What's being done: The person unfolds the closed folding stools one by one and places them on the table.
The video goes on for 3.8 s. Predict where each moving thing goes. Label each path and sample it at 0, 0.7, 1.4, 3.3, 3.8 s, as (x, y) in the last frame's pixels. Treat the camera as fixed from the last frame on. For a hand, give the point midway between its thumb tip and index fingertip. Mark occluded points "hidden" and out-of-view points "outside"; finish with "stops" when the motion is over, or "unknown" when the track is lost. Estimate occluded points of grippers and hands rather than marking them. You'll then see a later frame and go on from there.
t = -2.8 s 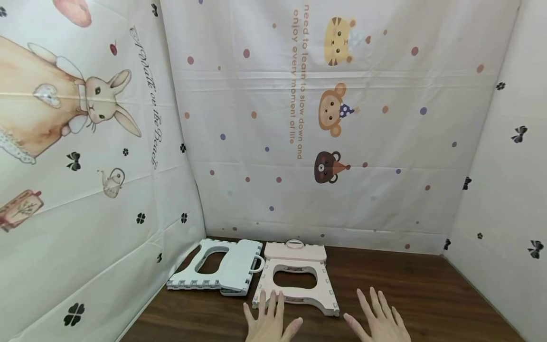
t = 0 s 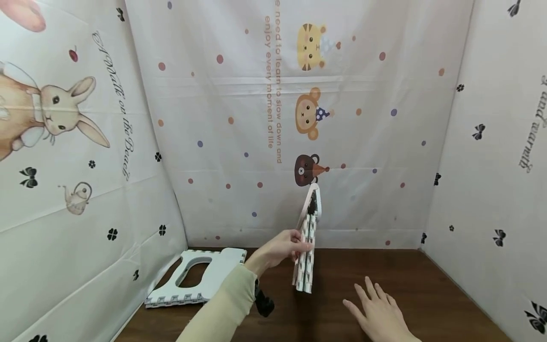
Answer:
pink and white folding stool: (307, 239) (340, 247) (363, 253) (382, 260) (379, 260)
left hand: (311, 247) (348, 269) (374, 285) (395, 293) (386, 293)
right hand: (353, 298) (376, 244) (376, 198) (401, 284) (397, 287)

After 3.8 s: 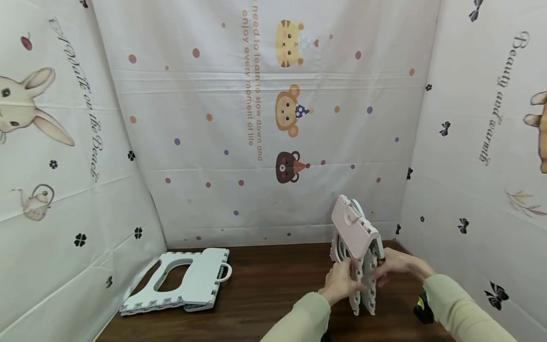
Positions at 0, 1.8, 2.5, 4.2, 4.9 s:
light blue folding stool: (179, 281) (179, 281) (179, 281) (181, 279) (188, 272)
left hand: (365, 283) (357, 227) (359, 231) (173, 304) (176, 302)
right hand: (375, 276) (366, 218) unknown

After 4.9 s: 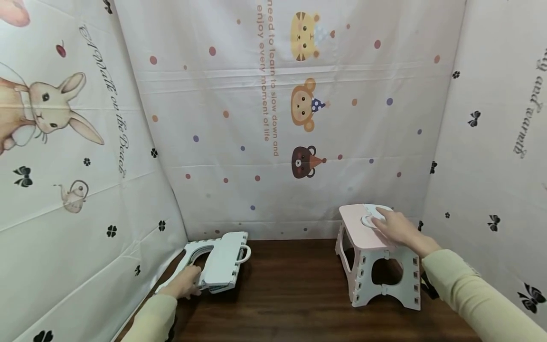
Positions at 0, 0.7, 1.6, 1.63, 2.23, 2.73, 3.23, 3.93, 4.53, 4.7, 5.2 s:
light blue folding stool: (208, 264) (227, 247) (269, 245) (271, 246) (285, 253) stops
left hand: (197, 292) (224, 272) (274, 261) (276, 262) (292, 269) (289, 273) (290, 273) (285, 275) (276, 271) (274, 271) (269, 269)
right hand: (378, 215) (375, 207) (337, 193) (334, 192) (276, 205) (290, 205) (290, 267) (296, 271) (302, 266) (303, 266) (308, 262)

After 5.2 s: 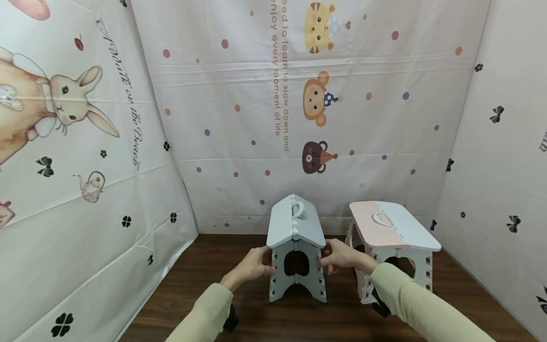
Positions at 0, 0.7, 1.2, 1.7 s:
left hand: (279, 263) (270, 221) (286, 223) unknown
right hand: (318, 258) (321, 213) (308, 212) unknown

